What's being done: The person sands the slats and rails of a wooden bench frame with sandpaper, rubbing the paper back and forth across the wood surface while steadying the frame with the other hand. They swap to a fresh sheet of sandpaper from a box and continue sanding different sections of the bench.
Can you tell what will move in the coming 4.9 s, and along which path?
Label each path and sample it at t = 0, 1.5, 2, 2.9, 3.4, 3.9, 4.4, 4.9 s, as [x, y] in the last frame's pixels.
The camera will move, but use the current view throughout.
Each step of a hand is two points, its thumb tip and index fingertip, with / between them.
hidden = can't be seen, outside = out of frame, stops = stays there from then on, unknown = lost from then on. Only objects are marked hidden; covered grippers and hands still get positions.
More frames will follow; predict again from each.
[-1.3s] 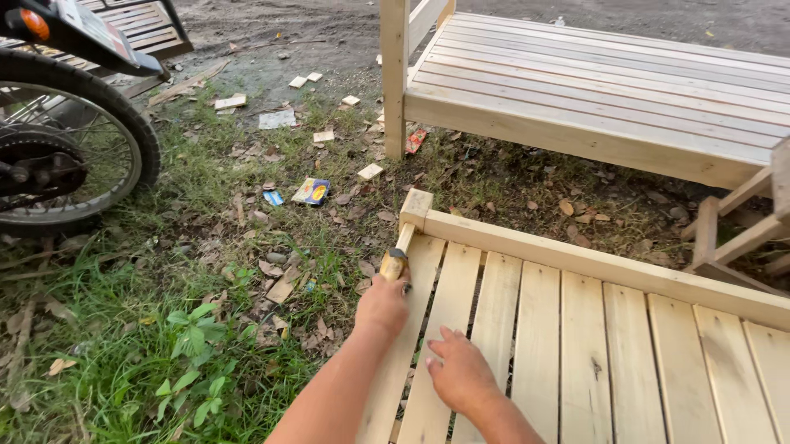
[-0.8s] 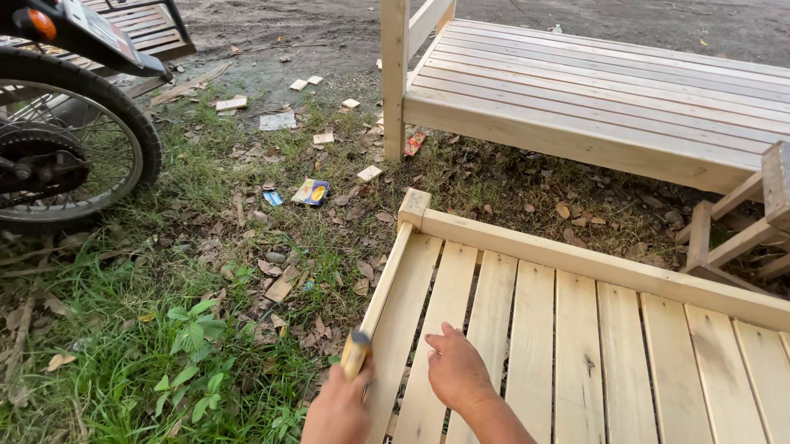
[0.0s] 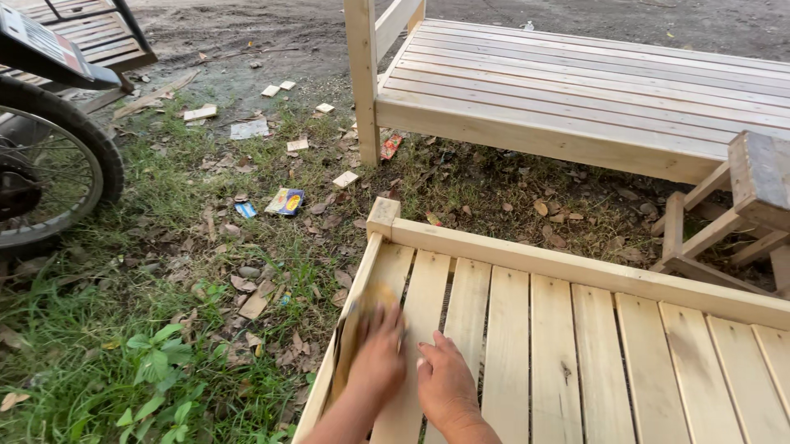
tan folded sandpaper sheet: [364, 331] [368, 289] [369, 292] [372, 299] [415, 375] [426, 342] [447, 295] [458, 291]
left hand: [404, 344]/[401, 318] [407, 295]/[412, 285] [407, 298]/[414, 286] [401, 325]/[394, 290] [454, 383]/[466, 344] [455, 372]/[463, 332] [481, 326]/[487, 288] [487, 322]/[495, 281]
right hand: [423, 362]/[421, 345] [521, 368]/[528, 334] [522, 367]/[529, 333] [523, 364]/[530, 332] [522, 366]/[530, 331] [524, 367]/[528, 333] [548, 390]/[546, 354] [550, 388]/[556, 353]

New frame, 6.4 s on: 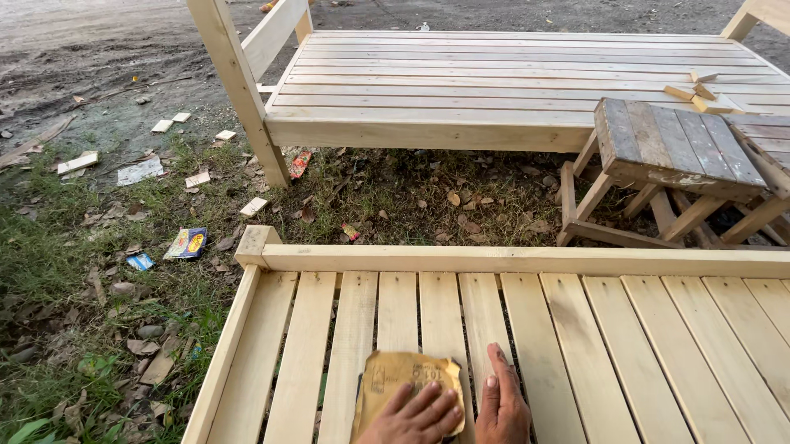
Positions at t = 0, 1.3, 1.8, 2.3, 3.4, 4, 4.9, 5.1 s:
tan folded sandpaper sheet: [410, 395] [463, 332] [483, 361] [541, 387] [582, 430] [592, 374] [630, 376] [629, 369]
left hand: [449, 439]/[467, 397] [488, 378]/[508, 341] [506, 412]/[530, 376] outside/[594, 421] outside [624, 430]/[647, 389] [671, 435]/[692, 387] [661, 426]/[690, 391]
right hand: [494, 376]/[495, 348] [562, 381]/[565, 358] [610, 394]/[618, 372] [638, 401]/[628, 378] [710, 427]/[689, 402] [705, 426]/[685, 402] [737, 443]/[727, 413] outside/[729, 419]

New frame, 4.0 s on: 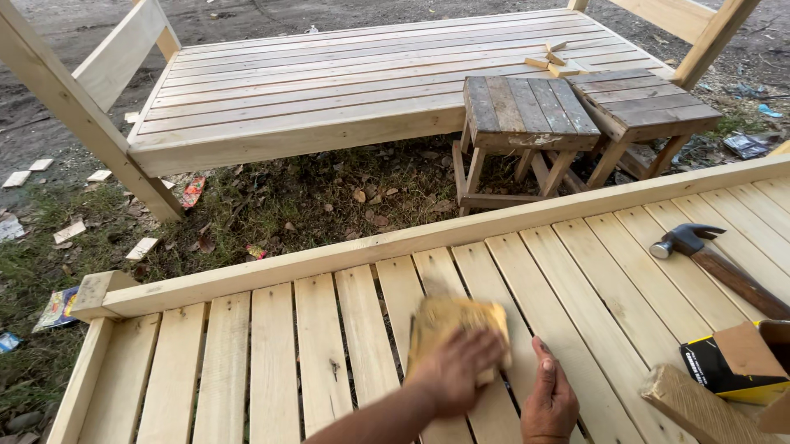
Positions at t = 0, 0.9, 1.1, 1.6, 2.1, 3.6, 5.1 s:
tan folded sandpaper sheet: [457, 338] [488, 331] [488, 324] [496, 357] [496, 378] [327, 359] [308, 253]
left hand: [486, 382]/[503, 338] [524, 375]/[537, 326] [518, 369]/[538, 330] [520, 406]/[542, 361] [528, 415]/[549, 376] [338, 388]/[376, 348] [309, 280]/[325, 247]
right hand: [550, 358]/[539, 341] [573, 366]/[569, 341] [570, 368]/[571, 345] [590, 373]/[586, 351] [580, 370]/[569, 352] [547, 359]/[550, 354] [393, 366]/[407, 334]

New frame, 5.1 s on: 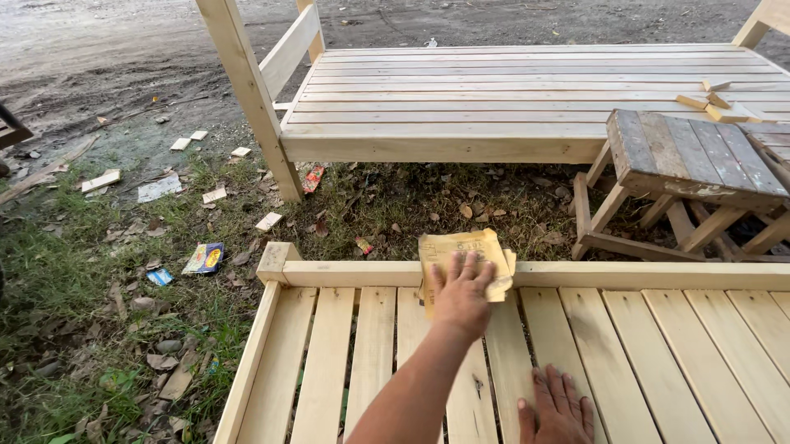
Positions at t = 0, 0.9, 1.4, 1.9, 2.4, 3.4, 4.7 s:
tan folded sandpaper sheet: [464, 265] [314, 241] [259, 246] [258, 245] [257, 246] [348, 267] [315, 257]
left hand: [462, 291]/[481, 263] [313, 256]/[316, 233] [279, 257]/[282, 232] [274, 246]/[277, 232] [268, 259]/[265, 236] [335, 287]/[356, 269] [345, 286]/[339, 247]
right hand: [523, 398]/[540, 369] [506, 387]/[532, 357] [441, 370]/[454, 335] [445, 372]/[458, 339] [444, 372]/[458, 341] [444, 372]/[458, 341] [442, 372]/[456, 335]

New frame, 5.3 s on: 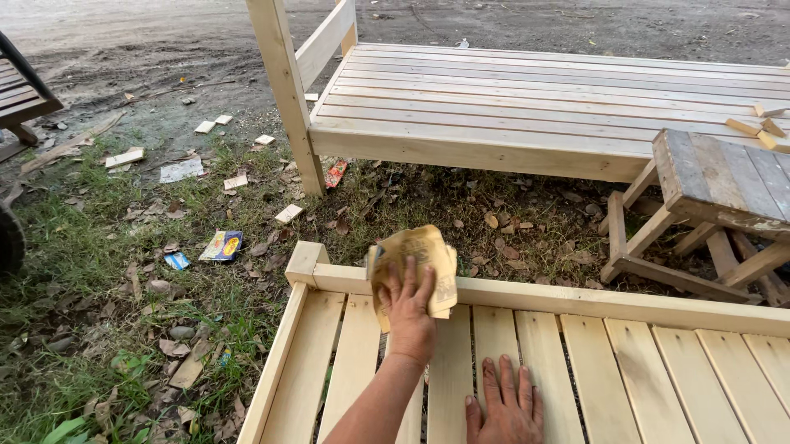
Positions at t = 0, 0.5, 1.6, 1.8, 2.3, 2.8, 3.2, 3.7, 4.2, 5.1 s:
tan folded sandpaper sheet: [411, 273] [424, 271] [374, 266] [464, 275] [450, 281] [515, 280] [563, 283] [535, 290] [458, 287] [540, 292]
left hand: [421, 293]/[426, 263] [434, 297]/[437, 271] [407, 297]/[416, 272] [477, 293]/[494, 272] [480, 306]/[493, 281] [530, 305]/[539, 285] [575, 307]/[585, 281] [552, 328]/[571, 294] [474, 321]/[504, 294] [545, 322]/[569, 293]
right hand: [473, 399]/[490, 359] [473, 396]/[489, 355] [514, 412]/[520, 370] [577, 414]/[575, 379] stops

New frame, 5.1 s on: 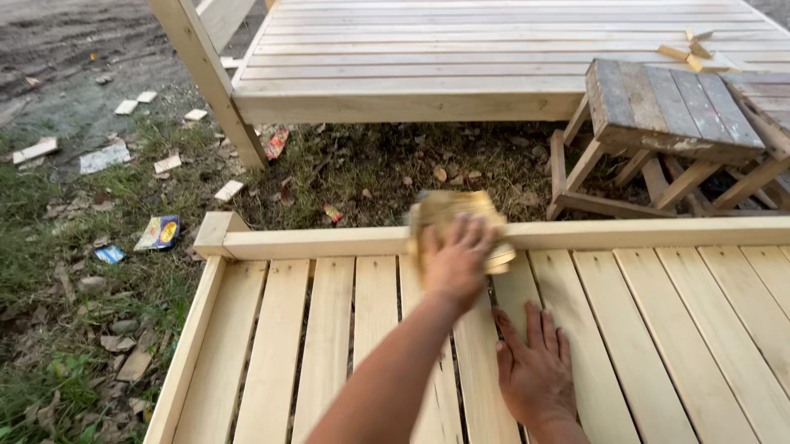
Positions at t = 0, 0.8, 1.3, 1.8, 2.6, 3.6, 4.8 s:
tan folded sandpaper sheet: [458, 232] [442, 227] [338, 236] [344, 239] [482, 221] [236, 245] [336, 290]
left hand: [463, 261]/[485, 229] [456, 249]/[471, 217] [365, 250]/[365, 213] [380, 257]/[394, 225] [503, 237]/[509, 212] [302, 265]/[298, 224] [347, 328]/[365, 301]

